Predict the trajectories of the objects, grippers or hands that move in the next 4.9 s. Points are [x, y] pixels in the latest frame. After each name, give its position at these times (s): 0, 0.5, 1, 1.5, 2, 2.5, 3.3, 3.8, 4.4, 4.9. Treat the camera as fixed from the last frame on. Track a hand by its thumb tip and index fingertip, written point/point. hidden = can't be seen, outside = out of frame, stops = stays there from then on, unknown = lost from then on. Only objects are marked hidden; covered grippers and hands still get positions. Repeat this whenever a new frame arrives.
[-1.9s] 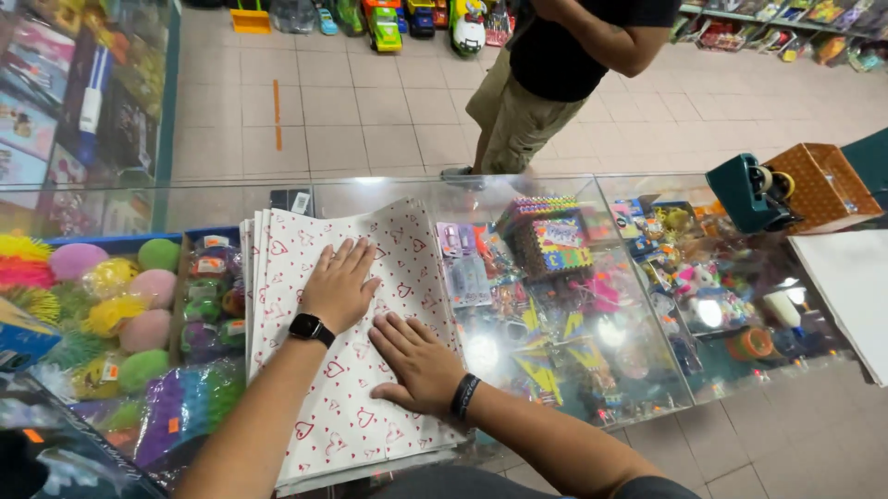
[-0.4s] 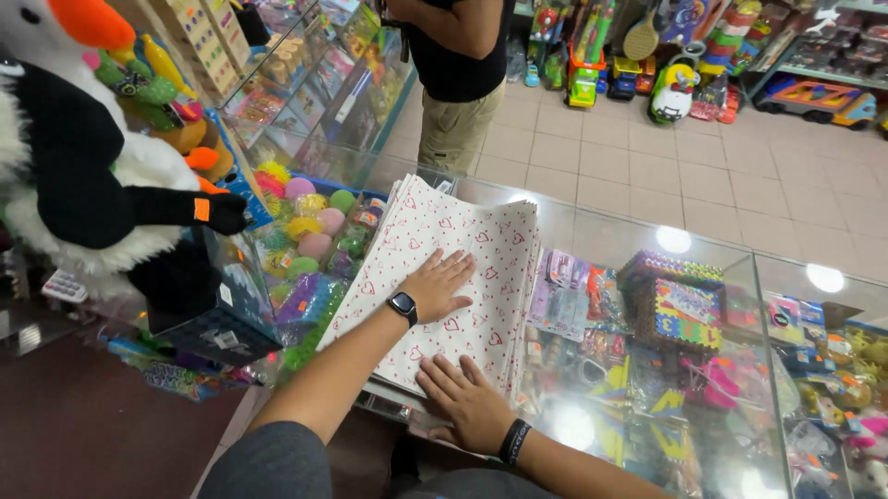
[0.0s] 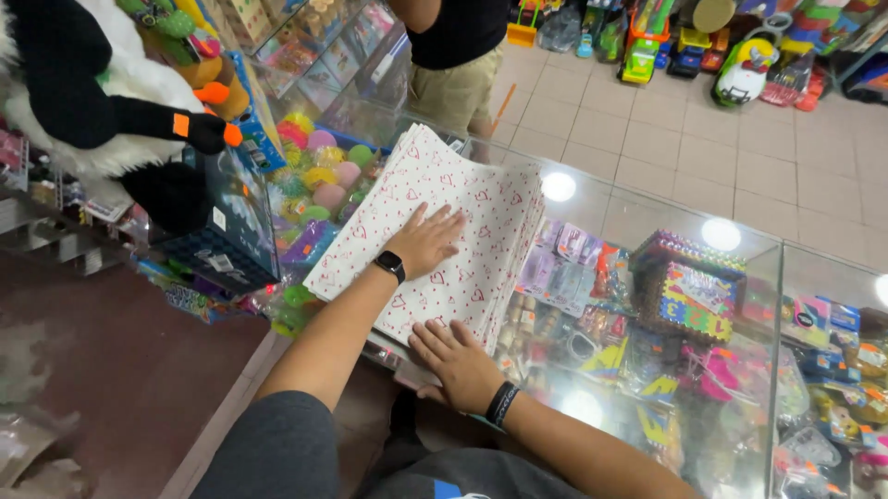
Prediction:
stack of heart-patterned paper bags: [437, 243] [432, 234] [439, 232] [460, 240] [471, 244] [469, 242] [464, 261] [440, 237] stops
left hand: [459, 249]/[464, 217] [376, 280]/[370, 261] [342, 272]/[340, 265] [336, 311]/[322, 247] [339, 314]/[326, 245] [339, 307]/[331, 242] [349, 310]/[335, 250] [316, 318]/[303, 233] outside outside
right hand: [416, 394]/[409, 336] [445, 371]/[449, 339] [441, 366]/[469, 315] [434, 360]/[499, 304] [438, 362]/[503, 316] [428, 353]/[495, 322] [466, 367]/[498, 341] [477, 495]/[493, 449] outside outside

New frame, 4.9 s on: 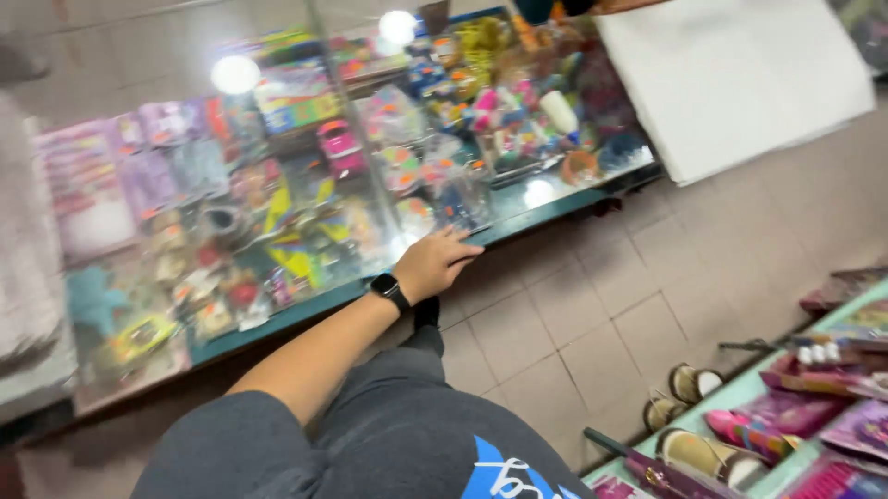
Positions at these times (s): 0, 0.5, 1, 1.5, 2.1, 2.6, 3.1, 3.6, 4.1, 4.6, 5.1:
sheet of heart-patterned wrapping paper with white back: [735, 76] [735, 76] [735, 76] [771, 93] [772, 84] [742, 90] [648, 95] [445, 144] [346, 159] [328, 162] [337, 145]
white glue bottle with blue nozzle: [559, 114] [559, 114] [559, 114] [559, 114] [559, 114] [559, 114] [559, 114] [559, 114] [559, 114] [559, 114] [537, 84]
left hand: [471, 263]/[480, 249] [618, 213]/[613, 215] [682, 185]/[652, 183] [683, 185]/[669, 184] [684, 183]/[677, 181] [702, 133]/[687, 171] [583, 121]/[574, 144] [269, 205]/[275, 213] [218, 197]/[176, 186] [397, 215]/[374, 174] [403, 203]/[383, 162]
right hand: [513, 380]/[512, 365] [607, 290]/[607, 283] [697, 186]/[697, 157] [699, 189]/[689, 167] [699, 171]/[693, 169] [723, 185]/[723, 181] [634, 199]/[633, 173] [491, 217]/[480, 176] [400, 196]/[394, 148] [486, 123]/[508, 94] [483, 101]/[506, 105]

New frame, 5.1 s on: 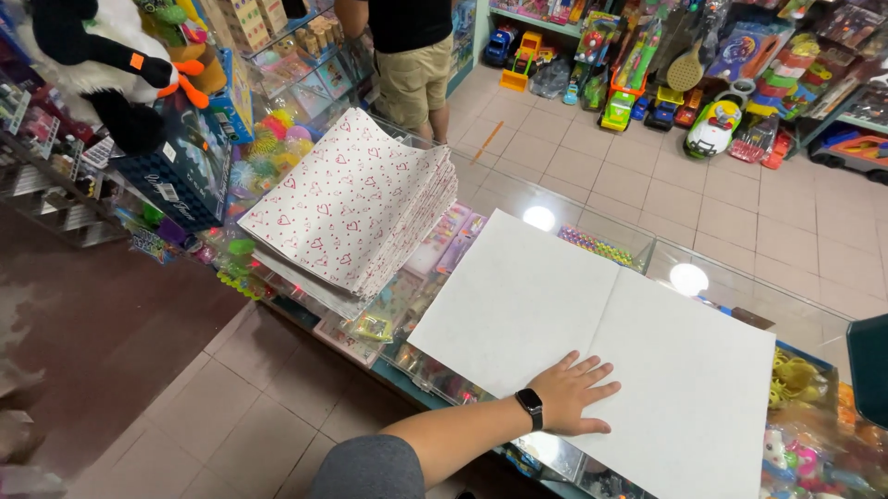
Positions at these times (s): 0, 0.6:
white glue bottle with blue nozzle: [787, 445] [817, 408]
right hand: [751, 422]/[774, 447] [820, 397]/[815, 396]

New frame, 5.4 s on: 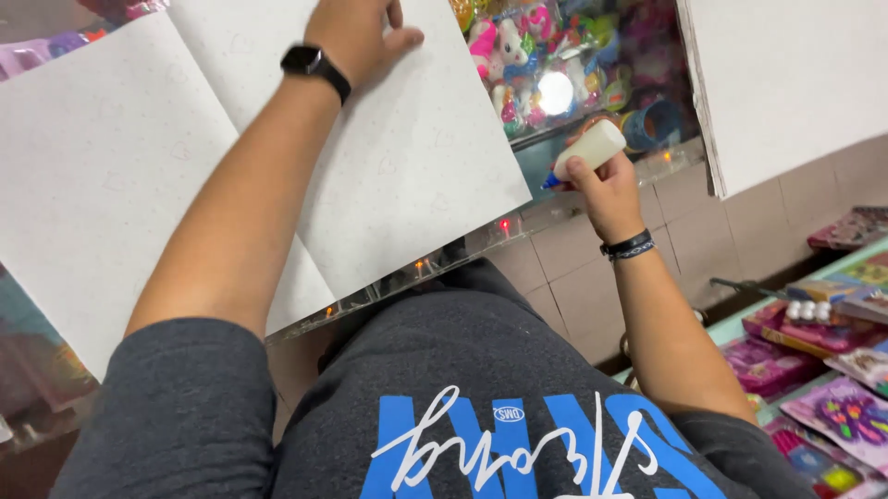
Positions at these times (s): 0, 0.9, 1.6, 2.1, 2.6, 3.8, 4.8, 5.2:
sheet of heart-patterned wrapping paper with white back: hidden [289, 128] [274, 148] [255, 148] [279, 187] stops
white glue bottle with blue nozzle: [588, 151] [614, 133] [493, 131] [309, 224] [168, 289] [98, 337] [171, 305] [200, 293]
right hand: [566, 160]/[570, 144] [612, 132]/[588, 127] [495, 134]/[469, 132] [306, 230]/[294, 219] [157, 312]/[151, 277] [99, 364]/[96, 335] [166, 332]/[167, 305] [190, 320]/[195, 291]

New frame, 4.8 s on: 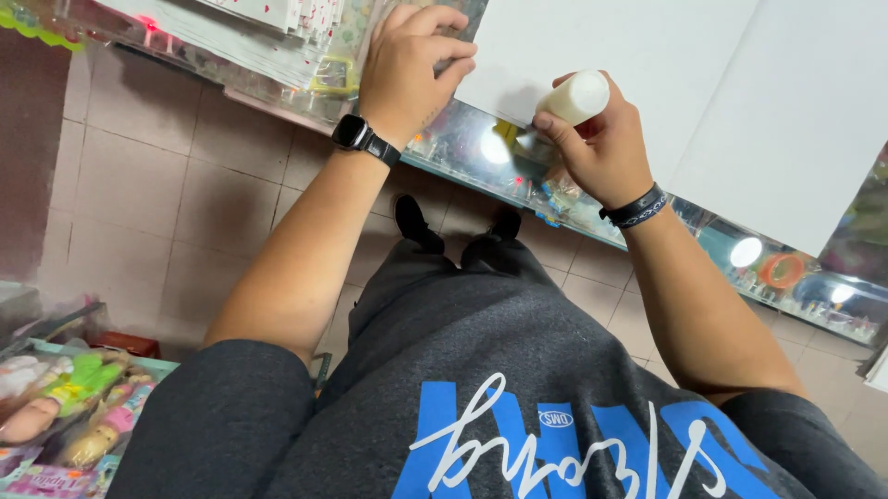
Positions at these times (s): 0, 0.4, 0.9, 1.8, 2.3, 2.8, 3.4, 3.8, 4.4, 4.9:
white glue bottle with blue nozzle: [574, 100] [603, 113] [641, 126] [708, 162] [738, 180] [767, 196] [804, 213] [824, 225] [862, 242] outside
left hand: [471, 60]/[475, 58] [469, 63]/[475, 55] [469, 60]/[473, 55] [462, 58]/[466, 54] [460, 59]/[463, 55] [456, 58]/[461, 52] [450, 57]/[455, 51] [441, 55]/[447, 45] [417, 49]/[420, 36] [419, 5]/outside
right hand: [539, 117]/[556, 96] [563, 128]/[582, 107] [599, 140]/[616, 120] [662, 171]/[674, 160] [690, 190]/[713, 182] [719, 203]/[741, 196] [754, 216]/[776, 216] [774, 225]/[795, 225] [813, 240]/[836, 242] [878, 241]/[884, 239]

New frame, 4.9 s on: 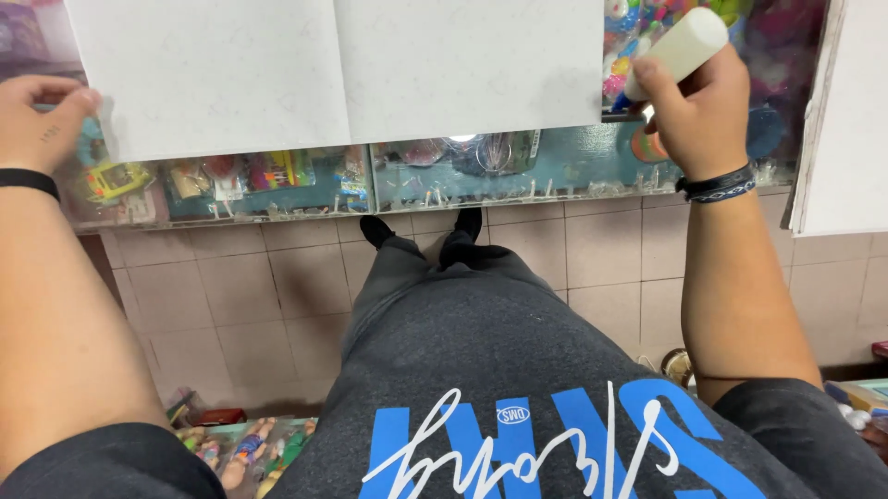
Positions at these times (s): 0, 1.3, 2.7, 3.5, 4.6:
sheet of heart-patterned wrapping paper with white back: [341, 58] outside outside outside [375, 10]
white glue bottle with blue nozzle: [677, 53] hidden [680, 14] stops
left hand: [93, 93]/[86, 89] [156, 72]/[85, 12] [357, 34]/[368, 40] [387, 154]/[405, 138] [272, 202]/[296, 171]
right hand: [644, 65]/[660, 56] [298, 61]/[328, 7] [366, 85]/[380, 32] [404, 90]/[410, 47] [408, 87]/[415, 38]

